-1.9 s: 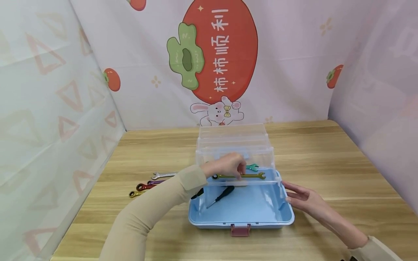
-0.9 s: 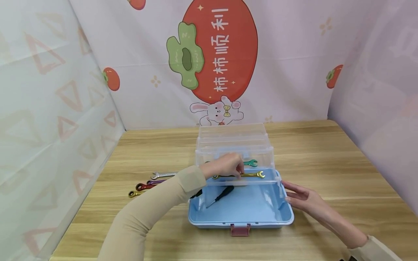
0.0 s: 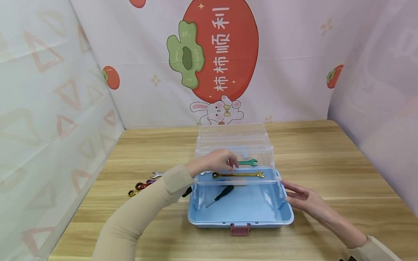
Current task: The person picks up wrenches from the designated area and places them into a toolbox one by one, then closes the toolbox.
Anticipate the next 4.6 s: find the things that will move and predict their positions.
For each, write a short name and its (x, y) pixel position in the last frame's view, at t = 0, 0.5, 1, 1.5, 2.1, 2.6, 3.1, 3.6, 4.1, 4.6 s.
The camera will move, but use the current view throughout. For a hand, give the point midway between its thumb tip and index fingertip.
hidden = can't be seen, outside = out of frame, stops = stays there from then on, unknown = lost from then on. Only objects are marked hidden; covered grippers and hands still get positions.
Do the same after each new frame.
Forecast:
gold ratchet wrench: (135, 193) (135, 193) (135, 193) (135, 193) (135, 193) (135, 193) (135, 193) (135, 193) (155, 190) (155, 190)
left hand: (237, 171) (225, 165) (209, 161) (194, 165) (180, 176) (172, 184) (163, 190) (158, 191) stops

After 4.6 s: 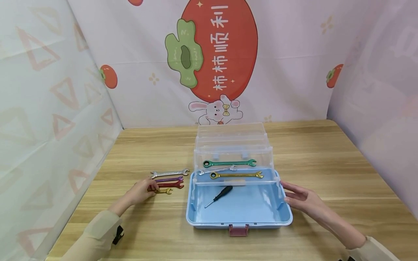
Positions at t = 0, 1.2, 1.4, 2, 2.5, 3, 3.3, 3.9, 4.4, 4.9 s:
gold ratchet wrench: (152, 191) (152, 192) (152, 190) (158, 182) (168, 172) (184, 165) (194, 162) (211, 160) (223, 164) (227, 170)
left hand: (155, 193) (155, 195) (155, 193) (163, 186) (173, 174) (188, 167) (198, 164) (215, 164) (228, 167) (235, 171)

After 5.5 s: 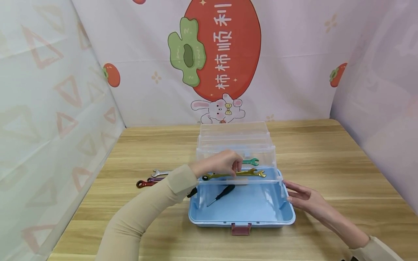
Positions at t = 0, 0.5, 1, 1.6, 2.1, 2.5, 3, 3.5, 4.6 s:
left hand: (238, 176) (240, 179) (240, 179) (241, 179) (240, 180) (240, 180) (237, 175) (229, 173) (202, 169)

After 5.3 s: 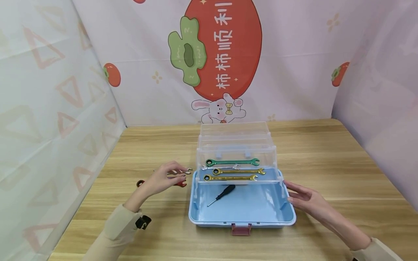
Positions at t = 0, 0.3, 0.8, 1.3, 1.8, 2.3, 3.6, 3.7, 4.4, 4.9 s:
red ratchet wrench: (162, 184) (162, 184) (162, 184) (162, 183) (162, 183) (162, 183) (162, 185) (163, 184) (164, 181) (165, 173)
left hand: (186, 176) (180, 180) (173, 185) (167, 185) (167, 185) (167, 184) (165, 187) (166, 187) (167, 184) (169, 176)

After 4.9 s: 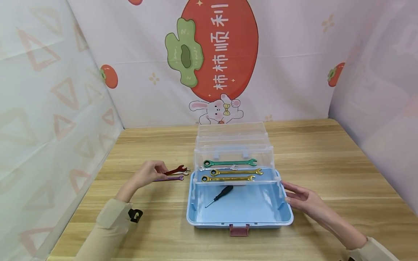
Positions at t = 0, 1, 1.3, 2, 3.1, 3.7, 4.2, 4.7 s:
red ratchet wrench: (163, 175) (177, 153) (183, 148) (203, 141) (230, 141) (231, 145) (230, 146) (230, 148)
left hand: (167, 177) (181, 155) (187, 149) (208, 142) (236, 143) (237, 146) stops

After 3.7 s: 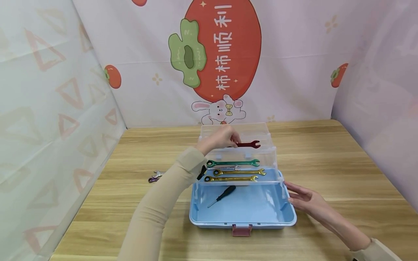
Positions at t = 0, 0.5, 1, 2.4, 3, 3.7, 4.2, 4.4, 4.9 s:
small purple wrench: (153, 180) (153, 180) (153, 180) (153, 180) (153, 180) (153, 180) (153, 180) (153, 180) (170, 179)
left hand: (240, 146) (240, 147) (240, 148) (222, 147) (206, 152) (188, 166) (181, 176) (178, 179) (175, 181)

